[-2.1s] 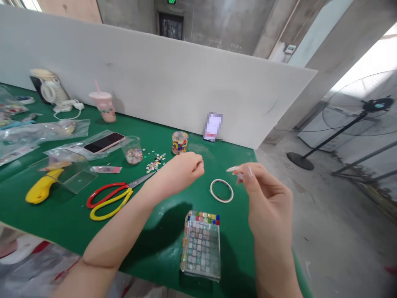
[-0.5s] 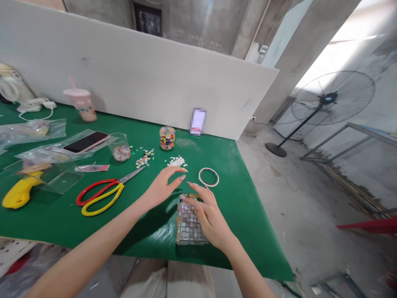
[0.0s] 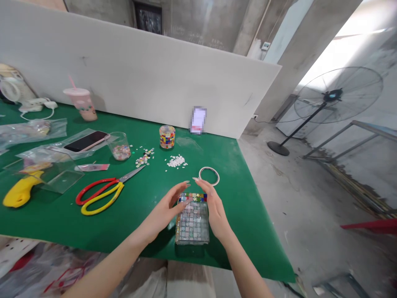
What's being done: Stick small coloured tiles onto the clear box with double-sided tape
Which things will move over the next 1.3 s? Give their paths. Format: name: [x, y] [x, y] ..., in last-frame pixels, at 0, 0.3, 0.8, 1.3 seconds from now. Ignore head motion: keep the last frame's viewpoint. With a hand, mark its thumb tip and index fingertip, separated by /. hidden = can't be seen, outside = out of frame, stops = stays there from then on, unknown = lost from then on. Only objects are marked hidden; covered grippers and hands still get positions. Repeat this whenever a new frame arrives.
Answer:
left hand: [191, 201]/[189, 184] [190, 199]/[187, 186] [161, 167]/[164, 176] [181, 154]/[182, 159]
right hand: [207, 192]/[194, 182] [204, 192]/[192, 182] [218, 186]/[205, 182] [215, 185]/[207, 183]

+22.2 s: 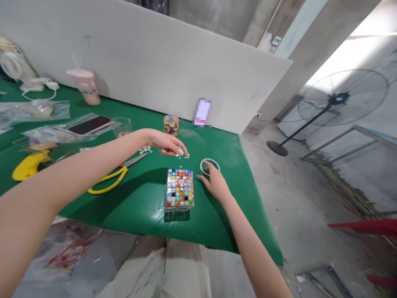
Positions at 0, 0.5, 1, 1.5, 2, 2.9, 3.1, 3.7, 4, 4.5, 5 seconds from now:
thin white double-sided tape roll: [210, 166] [213, 166] [198, 116] [202, 88] [211, 87] [208, 94] [206, 98] [204, 89] [201, 90] [204, 114] [208, 134]
left hand: [186, 157]/[189, 162] [191, 126]/[204, 124] [190, 126]/[198, 110] [185, 126]/[200, 104] [189, 135]/[210, 100] [187, 115]/[194, 110] [189, 113]/[193, 118] [193, 115]/[191, 132] [196, 115]/[191, 126] [192, 114]/[194, 125] [134, 295]/outside
right hand: [200, 171]/[203, 165] [205, 164]/[207, 161] [210, 123]/[213, 111] [200, 146]/[199, 125] [211, 137]/[212, 114] [213, 143]/[200, 130] [212, 141]/[198, 149] [211, 147]/[202, 158] [209, 147]/[195, 149] [210, 137]/[201, 149] [218, 131]/[212, 147]

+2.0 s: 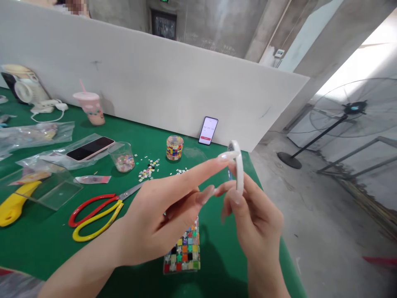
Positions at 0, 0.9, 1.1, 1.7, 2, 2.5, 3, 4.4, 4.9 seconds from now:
thin white double-sided tape roll: [236, 168] [233, 184] [229, 191] hidden hidden [220, 188] [226, 208] hidden hidden
left hand: [196, 196]/[228, 159] [194, 175]/[204, 173] [196, 167]/[202, 179] [202, 168]/[199, 194] [205, 169]/[199, 185] [200, 156]/[201, 169] outside unknown
right hand: [226, 194]/[229, 167] [229, 202]/[211, 185] [229, 205]/[208, 211] [228, 213]/[214, 228] [224, 209]/[204, 209] [223, 187]/[211, 199] [235, 180]/[226, 198] [255, 244]/[225, 228] [252, 237]/[223, 226]

